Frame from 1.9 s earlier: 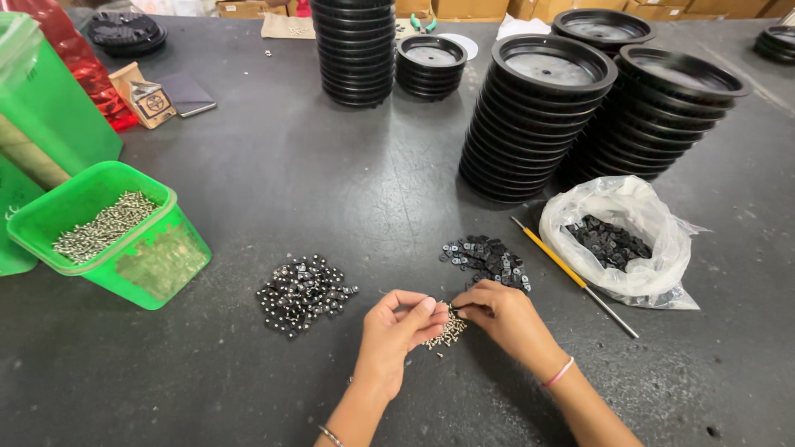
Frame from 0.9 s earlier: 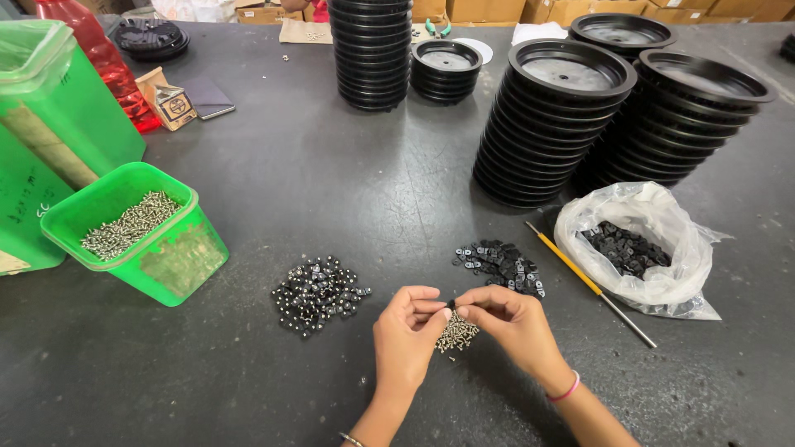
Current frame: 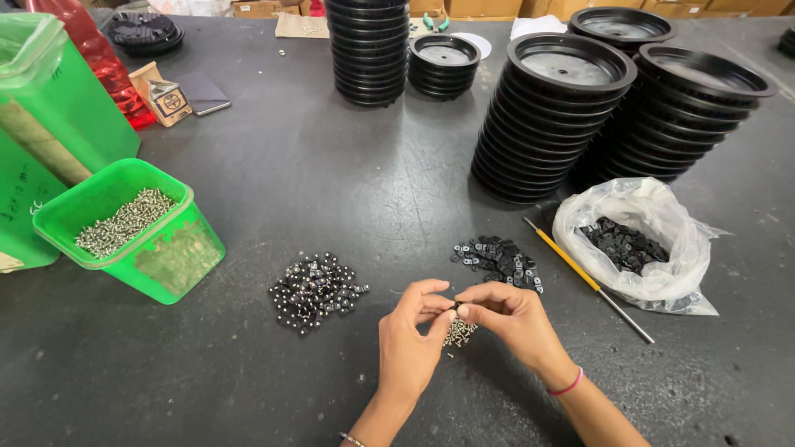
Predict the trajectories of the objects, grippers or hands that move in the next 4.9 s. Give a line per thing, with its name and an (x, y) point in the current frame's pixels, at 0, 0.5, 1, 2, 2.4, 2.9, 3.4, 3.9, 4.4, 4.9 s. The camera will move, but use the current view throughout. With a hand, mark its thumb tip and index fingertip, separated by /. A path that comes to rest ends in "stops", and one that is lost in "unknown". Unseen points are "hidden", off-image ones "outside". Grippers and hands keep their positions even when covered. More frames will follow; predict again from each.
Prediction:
small black plastic clip: hidden hidden hidden hidden hidden hidden hidden (482, 291) (450, 304) (459, 299)
left hand: (450, 313)/(442, 285) (450, 306)/(449, 302) (458, 308)/(455, 303) (450, 306)/(447, 301) (452, 309)/(450, 305) (441, 300)/(437, 296) (350, 288)/(343, 263) (420, 309)/(415, 292) (443, 309)/(439, 299) (431, 299)/(428, 289)
right hand: (468, 312)/(461, 299) (468, 309)/(464, 299) (470, 305)/(469, 301) (467, 303)/(463, 294) (466, 307)/(462, 297) (476, 301)/(468, 289) (481, 298)/(487, 284) (485, 299)/(483, 288) (462, 304)/(458, 294) (470, 300)/(464, 296)

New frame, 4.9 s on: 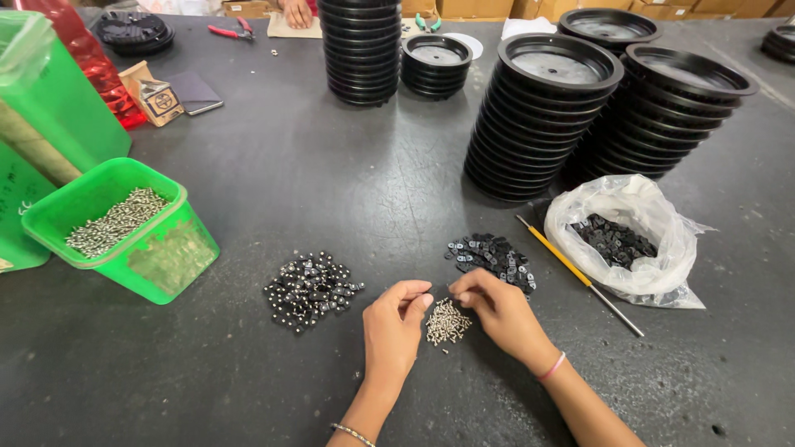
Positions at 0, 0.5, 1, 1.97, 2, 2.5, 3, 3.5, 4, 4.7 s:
small black plastic clip: (453, 296) (444, 294) (443, 297) (453, 302) (453, 300) (419, 281) (443, 293) (446, 294) (446, 297) (456, 300)
left hand: (426, 296)/(423, 286) (434, 301)/(432, 292) (438, 301)/(436, 295) (447, 307)/(447, 299) (447, 307)/(447, 298) (421, 287)/(420, 283) (437, 300)/(436, 291) (440, 302)/(437, 295) (444, 303)/(441, 297) (451, 306)/(451, 302)

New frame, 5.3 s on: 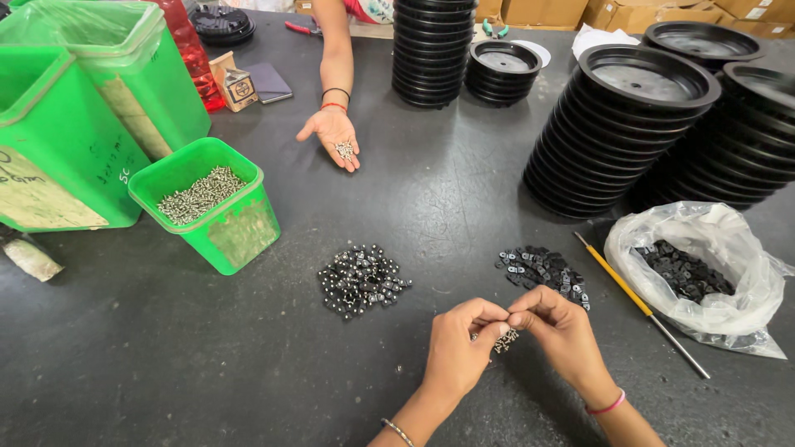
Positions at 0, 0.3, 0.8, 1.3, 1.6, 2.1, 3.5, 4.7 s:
left hand: (503, 323)/(503, 317) (504, 320)/(502, 315) (368, 269)/(368, 258) (323, 178)/(356, 183) (317, 159)/(359, 160) (318, 139)/(340, 123) (234, 148)/(219, 147) (484, 321)/(478, 314)
right hand: (514, 317)/(514, 314) (512, 312)/(511, 310) (513, 302)/(506, 294) (511, 304)/(507, 296) (508, 311)/(505, 303) (508, 319)/(505, 305) (537, 282)/(537, 274) (508, 316)/(500, 305)

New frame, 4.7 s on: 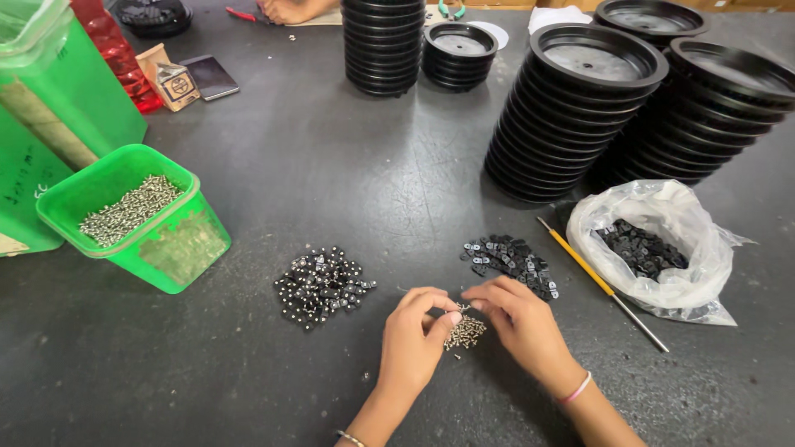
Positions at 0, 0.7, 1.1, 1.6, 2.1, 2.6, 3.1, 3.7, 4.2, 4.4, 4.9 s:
small black plastic clip: hidden hidden (456, 299) (459, 303) (461, 307) (464, 310) (459, 305) (424, 289) stops
left hand: (454, 315)/(449, 309) (464, 318)/(465, 316) (447, 305)/(447, 302) (454, 313)/(455, 310) (456, 315)/(457, 310) (458, 317)/(459, 310) (456, 313)/(458, 304) (427, 298)/(433, 290) (424, 297)/(427, 297) (422, 294)/(425, 296) (472, 327)/(470, 320)
right hand: (479, 308)/(470, 297) (483, 296)/(481, 291) (477, 309)/(470, 297) (471, 311)/(469, 302) (471, 311)/(465, 303) (471, 311)/(469, 308) (469, 305)/(466, 306) (522, 269)/(507, 269) (508, 288)/(507, 279) (504, 292)/(504, 281) (486, 303)/(486, 293)

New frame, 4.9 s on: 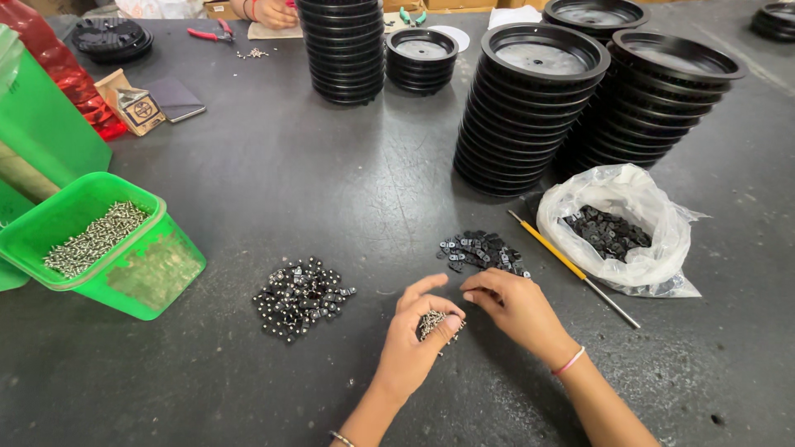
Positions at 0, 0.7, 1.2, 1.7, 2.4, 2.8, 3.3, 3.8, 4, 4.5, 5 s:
small black plastic clip: (403, 292) (410, 288) (407, 295) (439, 301) (444, 305) (450, 309) (87, 248) (283, 280) hidden hidden hidden
small black plastic clip: hidden hidden hidden hidden hidden hidden hidden hidden hidden (454, 263) (428, 302)
left hand: (455, 323)/(454, 316) (412, 297)/(412, 290) (408, 299)/(408, 298) (432, 308)/(434, 299) (442, 312)/(441, 307) (445, 316)/(444, 308) (93, 260)/(88, 256) (284, 281)/(276, 269) (304, 286)/(297, 272) (404, 308)/(404, 298) (418, 308)/(411, 299)
right hand: (469, 299)/(467, 288) (466, 322)/(457, 312) (464, 302)/(462, 297) (459, 304)/(454, 293) (455, 308)/(453, 302) (458, 311)/(451, 303) (467, 291)/(457, 268) (485, 273)/(474, 263) (495, 266)/(488, 258) (463, 280)/(458, 263) (446, 301)/(442, 289)

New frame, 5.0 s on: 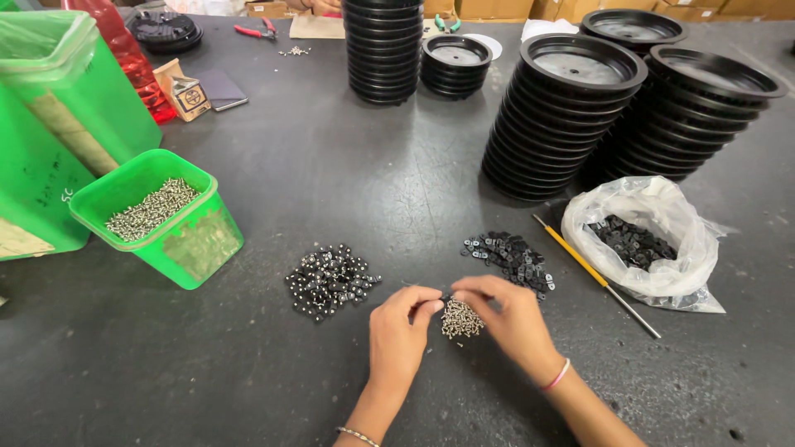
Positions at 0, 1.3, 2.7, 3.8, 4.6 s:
small black plastic clip: (447, 297) (449, 297) (430, 289) (454, 300) (454, 302)
left hand: (437, 302)/(431, 293) (443, 304)/(445, 296) (427, 294)/(428, 292) (453, 309)/(451, 303) (455, 311)/(453, 304)
right hand: (465, 297)/(462, 285) (477, 295)/(468, 288) (480, 296)/(474, 284) (465, 302)/(465, 294) (482, 292)/(475, 285)

